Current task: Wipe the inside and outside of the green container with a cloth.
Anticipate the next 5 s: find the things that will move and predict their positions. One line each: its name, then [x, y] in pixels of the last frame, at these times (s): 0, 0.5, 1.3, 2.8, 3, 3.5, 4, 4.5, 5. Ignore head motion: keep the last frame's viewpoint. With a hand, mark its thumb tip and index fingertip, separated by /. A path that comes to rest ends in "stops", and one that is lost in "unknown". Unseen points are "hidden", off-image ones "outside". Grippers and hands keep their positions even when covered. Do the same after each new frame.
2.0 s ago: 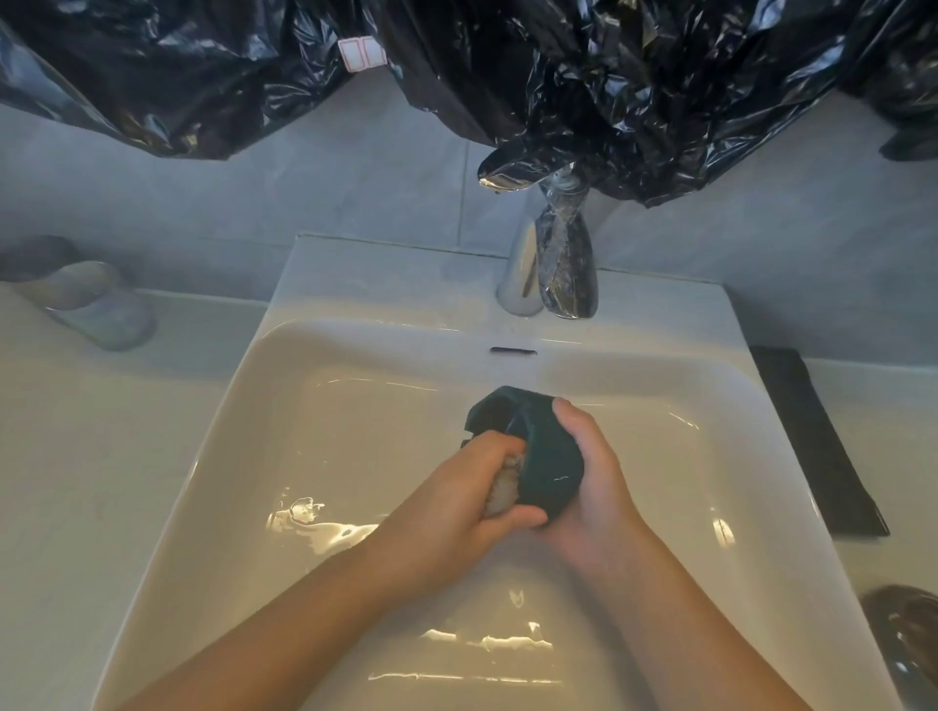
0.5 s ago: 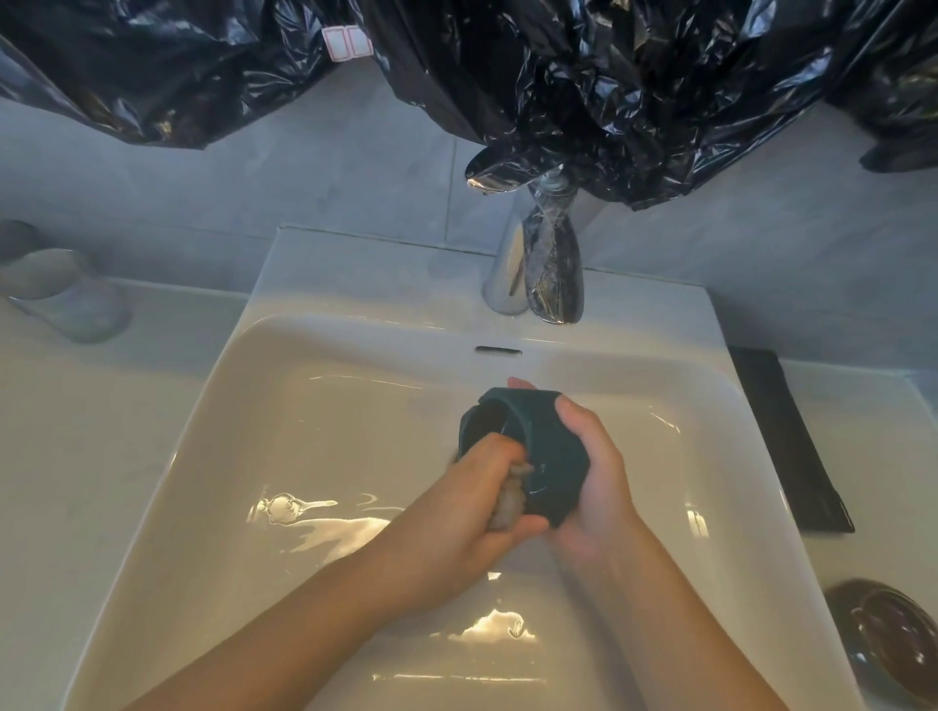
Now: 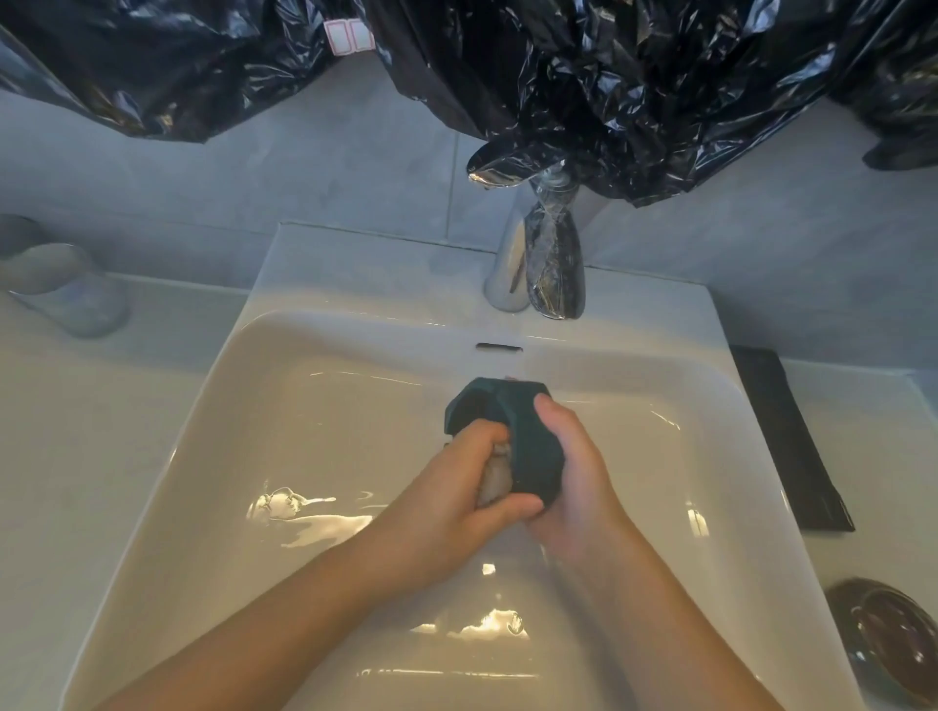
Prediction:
green faceted ceramic container: [513, 437] [521, 440] [506, 429] [539, 444] [545, 438] [529, 443] [534, 438] [539, 443] [544, 439]
gray-brown cloth: [495, 475] [501, 469] [461, 432] [509, 389] [514, 401] [499, 458] [506, 423] [509, 437] [518, 454]
left hand: [542, 497]/[532, 452] [551, 497]/[538, 455] [515, 438]/[514, 408] [522, 437]/[539, 419] [507, 460]/[533, 438] [510, 501]/[541, 452] [505, 431]/[525, 429] [488, 439]/[522, 450] [542, 450]/[545, 434]
right hand: [521, 405]/[480, 398] [530, 404]/[499, 379] [555, 397]/[523, 350] [593, 397]/[508, 383] [597, 397]/[515, 376] [557, 418]/[515, 381] [587, 399]/[502, 385] [580, 409]/[500, 386] [575, 419]/[519, 393]

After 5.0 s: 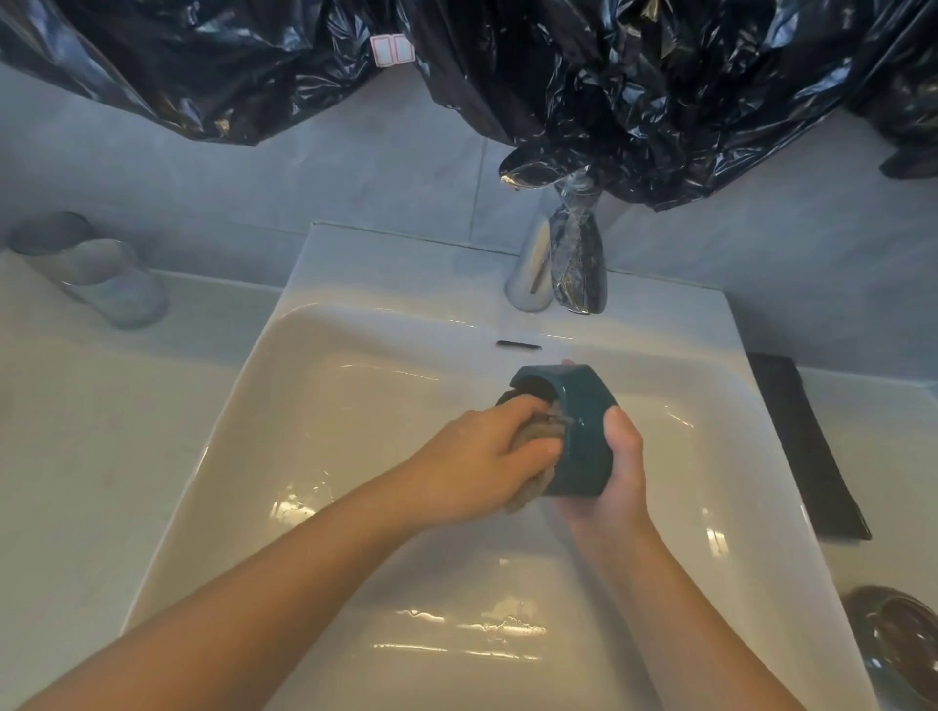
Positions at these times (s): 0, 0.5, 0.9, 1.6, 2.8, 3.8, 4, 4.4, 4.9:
green faceted ceramic container: [564, 428] [577, 427] [560, 429] [575, 422] [572, 430] [538, 432] [525, 436] [523, 426] [506, 463]
gray-brown cloth: [538, 444] [546, 411] [545, 407] [526, 422] [555, 399] [425, 339] [473, 366] [459, 369] [478, 389]
left hand: [562, 440]/[564, 426] [537, 425]/[552, 382] [524, 414]/[553, 411] [538, 384]/[539, 399] [559, 424]/[564, 422] [429, 327]/[427, 304] [510, 398]/[494, 347] [486, 403]/[479, 346] [481, 420]/[504, 384]
right hand: [596, 408]/[540, 385] [615, 396]/[541, 377] [598, 401]/[534, 383] [603, 407]/[553, 379] [619, 395]/[548, 382] [591, 382]/[498, 388] [574, 392]/[492, 402] [552, 406]/[546, 376] [532, 414]/[511, 398]

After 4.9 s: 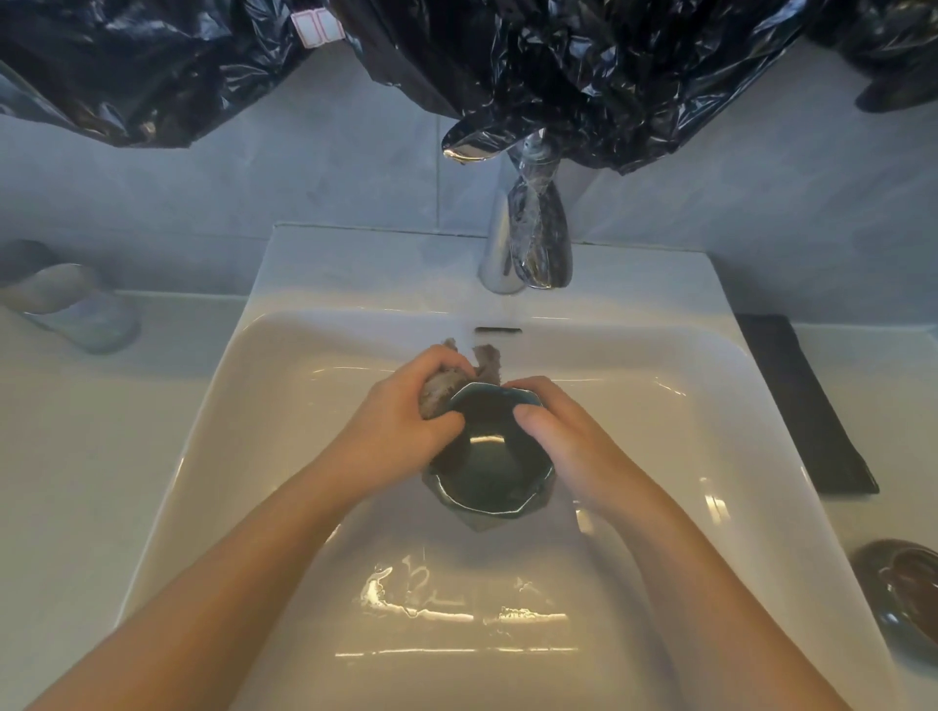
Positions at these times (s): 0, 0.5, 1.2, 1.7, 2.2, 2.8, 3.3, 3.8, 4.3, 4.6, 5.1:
green faceted ceramic container: [490, 453] [480, 438] [469, 457] [476, 432] [472, 416] [454, 421] [469, 443] [450, 482] [470, 440] [462, 427] [462, 471]
gray-brown cloth: [454, 380] [431, 363] [437, 374] [420, 363] [400, 364] [381, 369] [413, 376] [452, 390] [422, 369] [410, 357] [436, 380]
left hand: [461, 411]/[480, 372] [455, 386]/[456, 359] [459, 399]/[456, 367] [452, 390]/[444, 357] [435, 390]/[419, 350] [414, 387]/[395, 355] [430, 405]/[427, 369] [449, 432]/[462, 391] [452, 405]/[438, 360] [437, 390]/[420, 348] [456, 421]/[449, 381]
right hand: [512, 400]/[490, 386] [520, 401]/[492, 379] [509, 409]/[468, 404] [516, 396]/[476, 385] [510, 398]/[495, 372] [496, 407]/[483, 387] [519, 393]/[478, 396] [491, 428]/[458, 438] [511, 404]/[476, 398] [508, 394]/[481, 377] [493, 405]/[469, 410]

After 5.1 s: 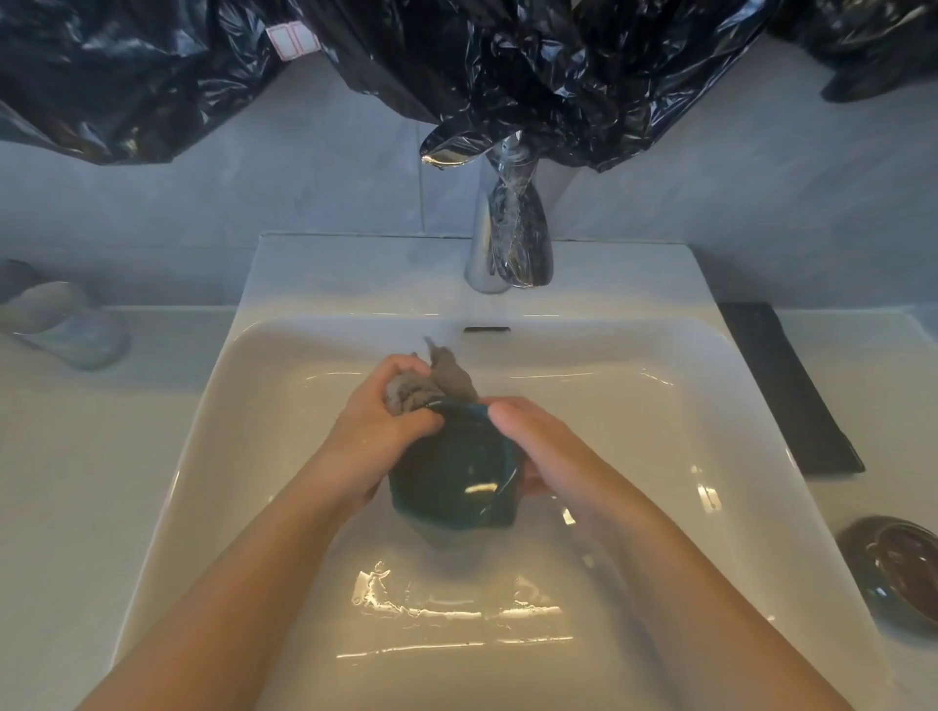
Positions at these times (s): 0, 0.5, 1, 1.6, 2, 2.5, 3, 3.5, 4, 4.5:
green faceted ceramic container: [456, 469] [469, 430] [438, 438] [461, 455] [473, 432] [465, 453] [491, 410] [499, 402] [490, 415] [470, 443]
gray-brown cloth: [427, 381] [405, 371] [392, 364] [426, 384] [415, 350] [452, 365] [429, 362] [393, 390] [432, 389] [413, 386]
left hand: [449, 420]/[440, 381] [446, 400]/[422, 361] [419, 386]/[407, 348] [438, 344]/[455, 380] [396, 314]/[427, 327] [445, 333]/[474, 339] [427, 345]/[448, 335] [390, 350]/[396, 335] [438, 380]/[426, 351] [410, 364]/[421, 343]
right hand: [484, 403]/[461, 409] [515, 393]/[472, 391] [449, 467]/[482, 349] [449, 503]/[469, 358] [487, 440]/[450, 361] [497, 424]/[434, 418] [530, 376]/[429, 402] [544, 377]/[464, 381] [499, 400]/[472, 379] [472, 433]/[459, 385]

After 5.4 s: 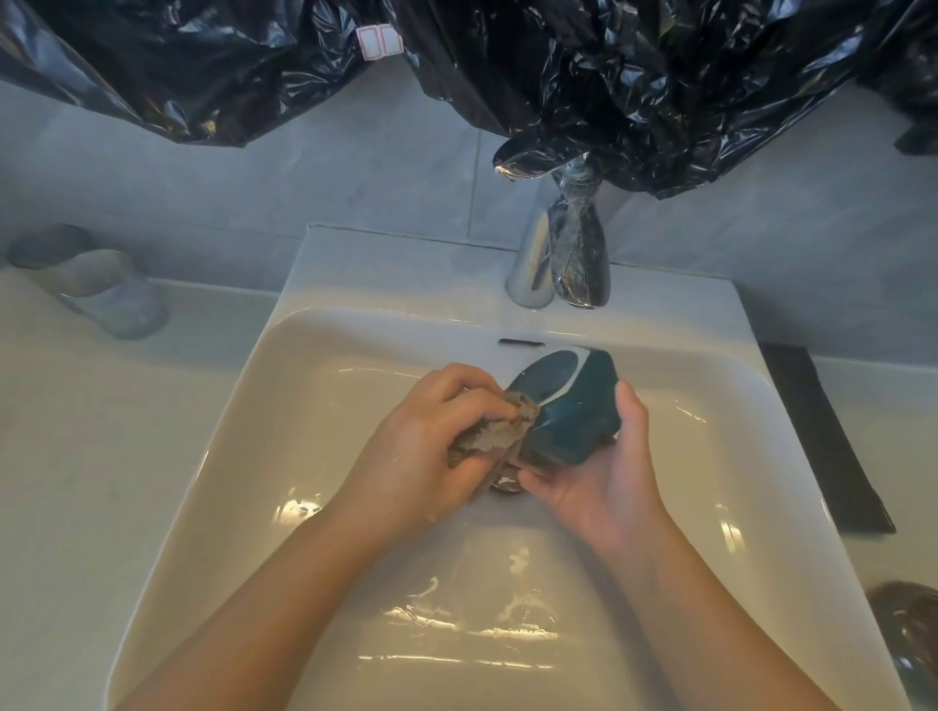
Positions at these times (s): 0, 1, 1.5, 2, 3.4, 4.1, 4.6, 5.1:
green faceted ceramic container: [563, 408] [551, 416] [551, 416] [504, 462] [539, 428] [496, 445] [507, 445] [450, 443]
gray-brown cloth: [495, 427] [459, 403] [465, 399] [460, 391] [498, 415] [455, 356] [418, 391] [157, 388]
left hand: [503, 444]/[513, 415] [469, 392]/[475, 364] [470, 391]/[481, 363] [468, 374]/[487, 357] [500, 399]/[522, 375] [457, 342]/[481, 320] [418, 347]/[450, 344] [189, 341]/[195, 323]
right hand: [602, 378]/[526, 386] [592, 390]/[497, 414] [587, 387]/[495, 409] [576, 431]/[492, 469] [546, 405]/[502, 411] [497, 423]/[488, 385] [541, 429]/[466, 411] [451, 440]/[496, 365]

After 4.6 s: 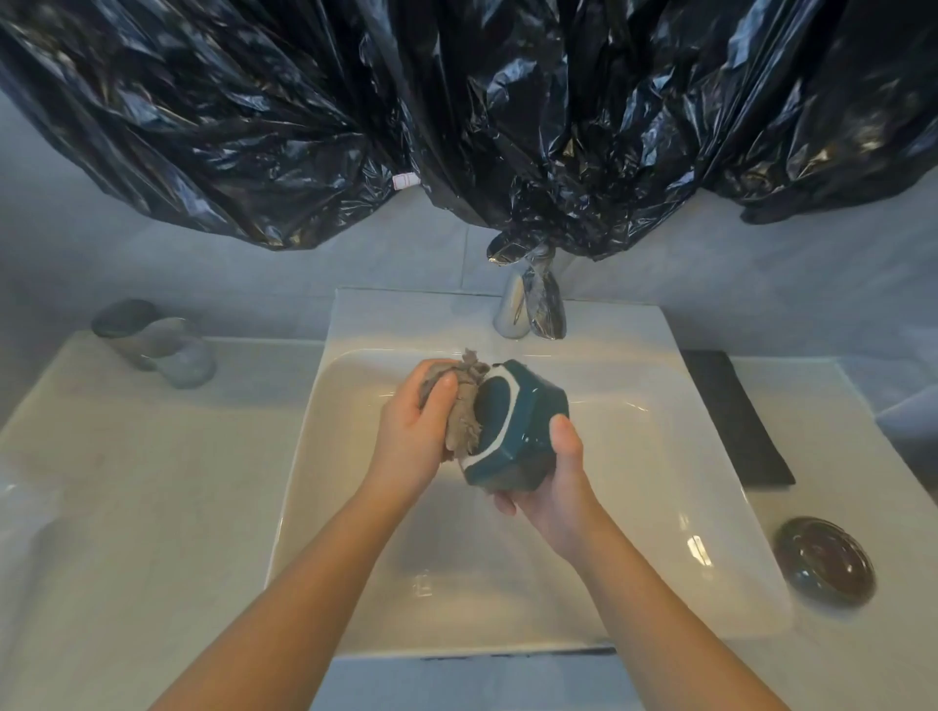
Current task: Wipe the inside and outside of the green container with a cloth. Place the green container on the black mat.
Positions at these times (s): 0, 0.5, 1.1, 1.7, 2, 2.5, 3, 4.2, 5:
green faceted ceramic container: [514, 427] [482, 428] [445, 451] [446, 466] [488, 447] [760, 408] [745, 369] [717, 371] [717, 371]
gray-brown cloth: [459, 400] [303, 412] [273, 496] [254, 515] [254, 515] hidden hidden hidden hidden
left hand: [452, 374]/[470, 371] [305, 383]/[308, 371] [298, 508]/[279, 479] [462, 450]/[428, 425] [478, 443]/[459, 425] [738, 382]/[743, 392] [712, 354]/[708, 353] [751, 381]/[723, 362] [795, 554]/[774, 545]
right hand: [533, 413]/[481, 415] [482, 428]/[499, 382] [440, 458]/[459, 405] [421, 496]/[440, 399] [541, 431]/[548, 392] [799, 406]/[776, 409] [773, 366]/[766, 369] [784, 403]/[774, 393] [864, 568]/[844, 545]

